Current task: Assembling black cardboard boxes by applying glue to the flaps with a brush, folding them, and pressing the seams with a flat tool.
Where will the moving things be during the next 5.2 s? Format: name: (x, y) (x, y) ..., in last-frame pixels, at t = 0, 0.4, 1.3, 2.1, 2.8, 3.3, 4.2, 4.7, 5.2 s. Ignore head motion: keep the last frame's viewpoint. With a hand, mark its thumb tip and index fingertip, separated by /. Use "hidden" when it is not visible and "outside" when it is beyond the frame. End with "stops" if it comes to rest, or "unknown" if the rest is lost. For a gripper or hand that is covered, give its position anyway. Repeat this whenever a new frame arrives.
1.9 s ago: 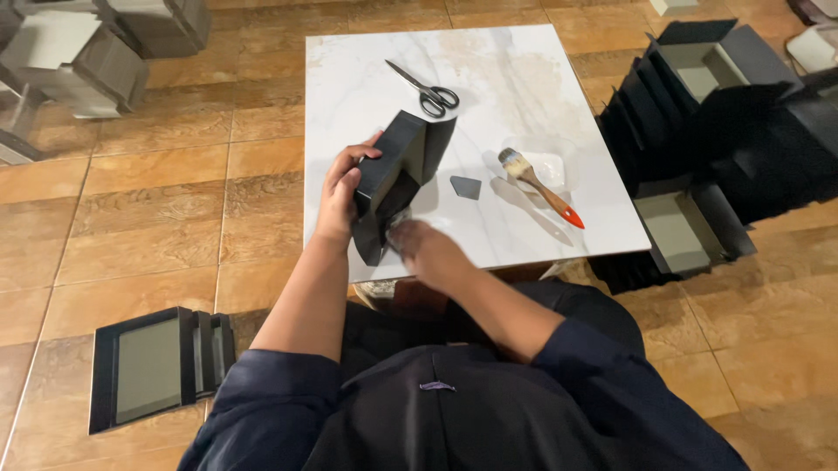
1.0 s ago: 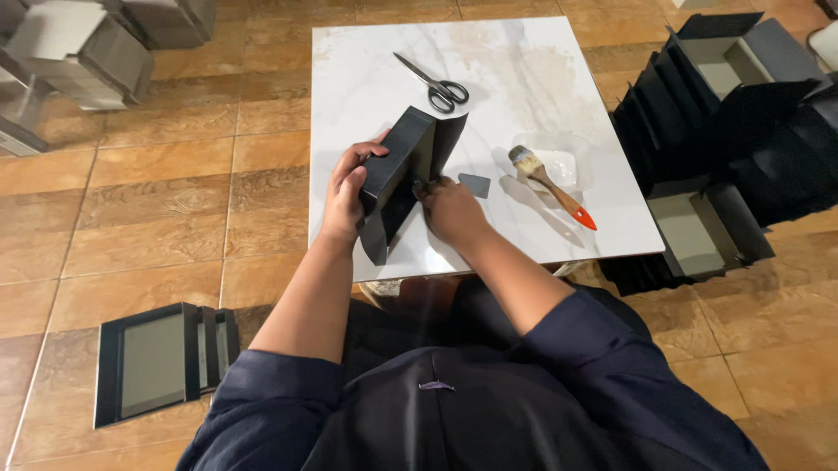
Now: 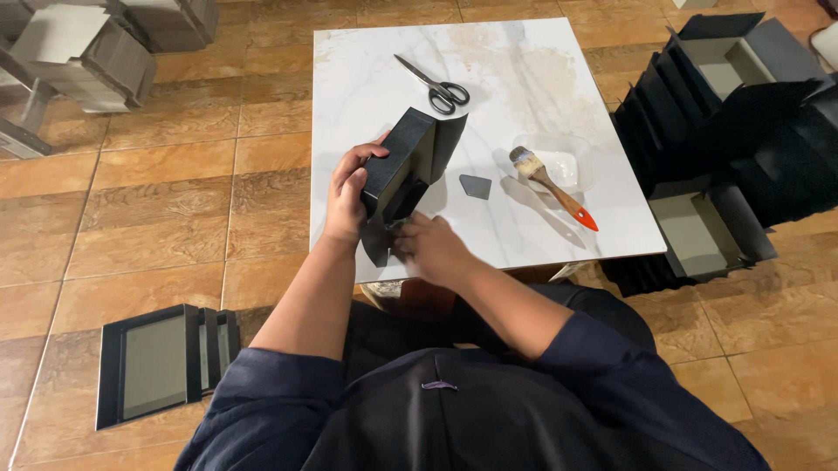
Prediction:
dirty gray rag: (397, 234) hidden hidden hidden (395, 223) (403, 229) (393, 224) stops
right hand: (402, 256)/(395, 252) (415, 224)/(414, 225) (411, 222)/(416, 224) (412, 218)/(417, 221) (397, 248)/(402, 246) (414, 258)/(404, 255) (394, 244)/(399, 243) (396, 251)/(402, 248) (392, 257)/(394, 245)

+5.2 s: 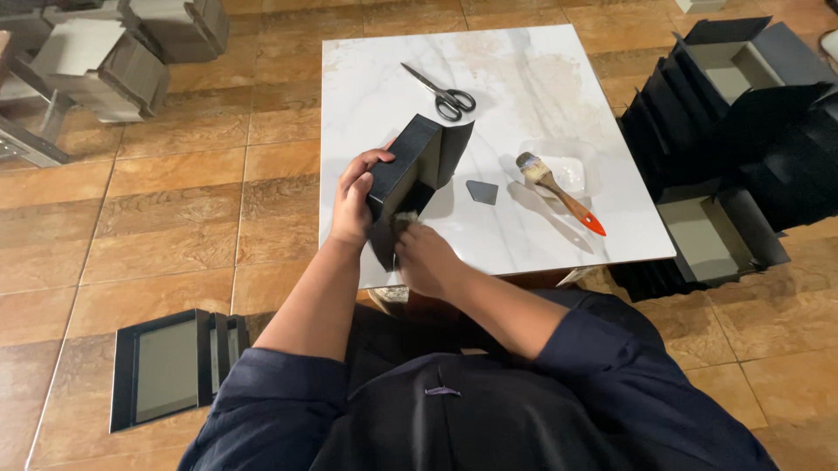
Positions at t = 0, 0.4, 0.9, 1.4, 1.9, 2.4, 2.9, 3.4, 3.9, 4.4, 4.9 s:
dirty gray rag: (403, 225) (407, 227) (413, 230) (408, 234) (411, 233) (415, 225) (423, 219) (429, 211) (400, 236) hidden hidden
right hand: (398, 262)/(399, 250) (419, 212)/(425, 210) (417, 261)/(403, 253) (415, 263)/(409, 259) (416, 264)/(411, 254) (417, 244)/(413, 241) (428, 235)/(416, 226) (431, 226)/(424, 219) (396, 260)/(400, 266) (423, 230)/(424, 236) (424, 211)/(425, 212)

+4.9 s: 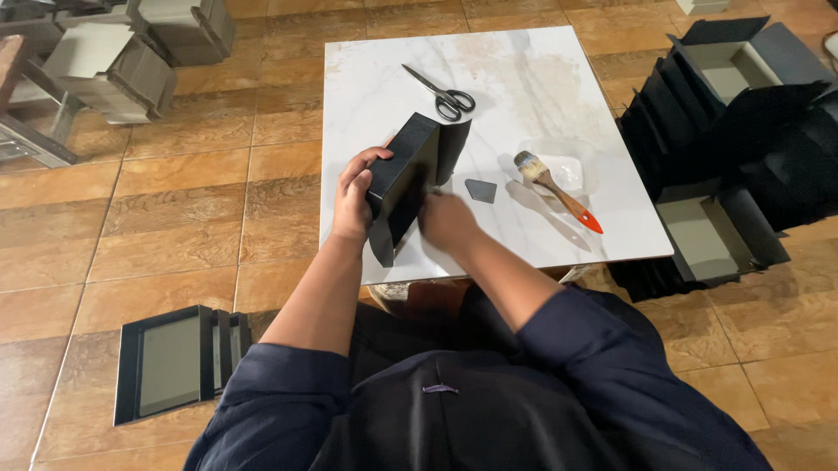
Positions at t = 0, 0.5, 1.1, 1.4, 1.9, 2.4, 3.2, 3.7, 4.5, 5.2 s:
dirty gray rag: hidden hidden hidden (470, 229) (536, 214) stops
flat gray scraper: (481, 190) (481, 190) (481, 190) (481, 190) (450, 214) (404, 222) (403, 220) (403, 219) hidden hidden
right hand: (423, 209)/(425, 210) (434, 209)/(435, 211) (426, 224)/(423, 224) (474, 226)/(472, 227) (434, 253)/(450, 218) (408, 235)/(408, 233) (417, 214)/(423, 213) (407, 226)/(414, 228) (417, 205)/(427, 208) (435, 195)/(441, 198)

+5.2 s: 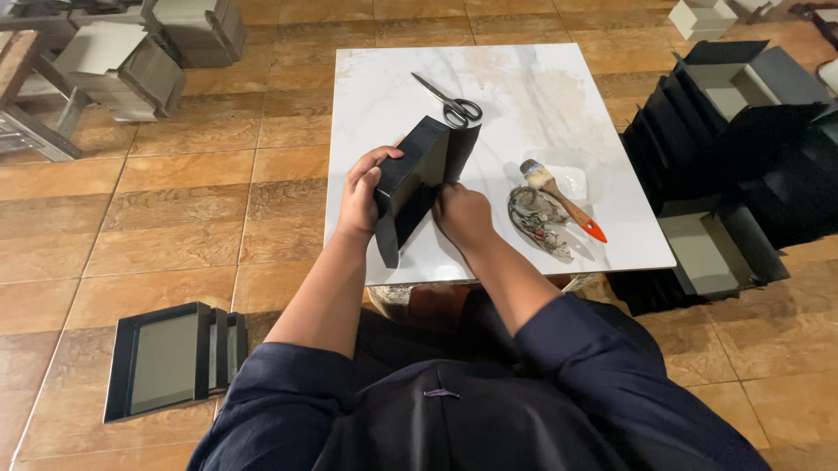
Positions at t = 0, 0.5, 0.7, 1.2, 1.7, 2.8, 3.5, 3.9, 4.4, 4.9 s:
black cardboard box: (419, 184) (420, 186) (421, 184) (419, 186) (418, 185) (418, 185) (408, 187) (393, 206) stops
left hand: (381, 172)/(404, 154) (380, 172)/(403, 156) (382, 171)/(404, 154) (382, 172)/(404, 154) (381, 173)/(402, 155) (380, 176)/(399, 157) (364, 187)/(387, 165) (345, 225)/(368, 202) stops
right hand: (441, 200)/(447, 203) (442, 204)/(449, 205) (432, 200)/(436, 202) (423, 230)/(429, 230) (428, 226)/(433, 229) (430, 210)/(434, 212) (430, 208)/(419, 207) (417, 231)/(409, 220) (412, 226)/(405, 214) (396, 237)/(392, 241)

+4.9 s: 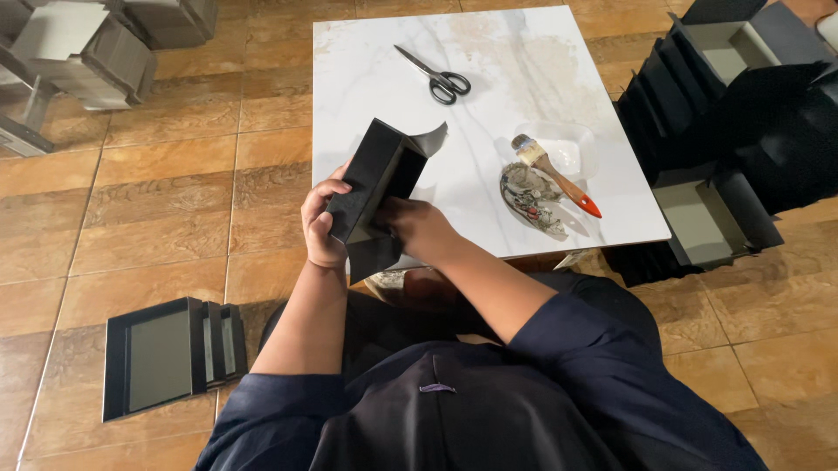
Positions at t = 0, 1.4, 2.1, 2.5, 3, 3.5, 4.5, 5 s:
flat gray scraper: (382, 218) (379, 226) (391, 227) (395, 227) (398, 229) (405, 217) (393, 224) (397, 227)
left hand: (328, 221)/(350, 194) (326, 220)/(349, 194) (330, 219)/(352, 192) (329, 217)/(352, 189) (331, 217)/(353, 191) (333, 211)/(358, 185) (338, 205)/(364, 174) (335, 205)/(361, 175)
right hand: (384, 222)/(380, 226) (386, 235)/(391, 229) (394, 225)/(392, 218) (395, 216)/(395, 216) (399, 222)/(396, 220) (406, 211)/(406, 214) (393, 248)/(404, 244) (402, 239)/(411, 246)

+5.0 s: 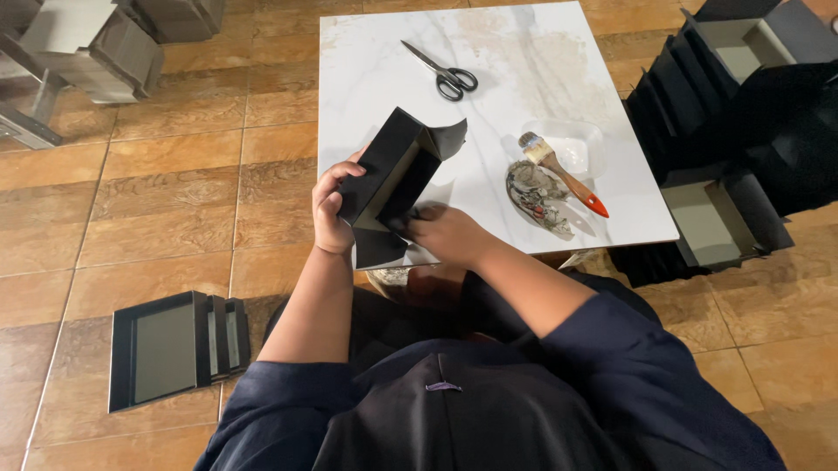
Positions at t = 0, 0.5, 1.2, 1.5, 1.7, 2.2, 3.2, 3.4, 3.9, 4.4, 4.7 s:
black cardboard box: (388, 182) (390, 181) (421, 163) stops
flat gray scraper: (402, 222) (421, 230) (407, 235) hidden hidden hidden hidden hidden hidden (420, 195) hidden
left hand: (341, 198)/(367, 169) (342, 194)/(370, 165) (375, 151)/(399, 134) stops
right hand: (407, 235)/(417, 242) (428, 246)/(432, 242) (412, 271)/(416, 238) (424, 201)/(429, 196) (411, 218)/(414, 216) (414, 216)/(416, 224) (432, 178)/(433, 179) (442, 190)/(450, 193) (431, 191)/(437, 190) (419, 211)/(431, 208) (412, 228)/(419, 228)

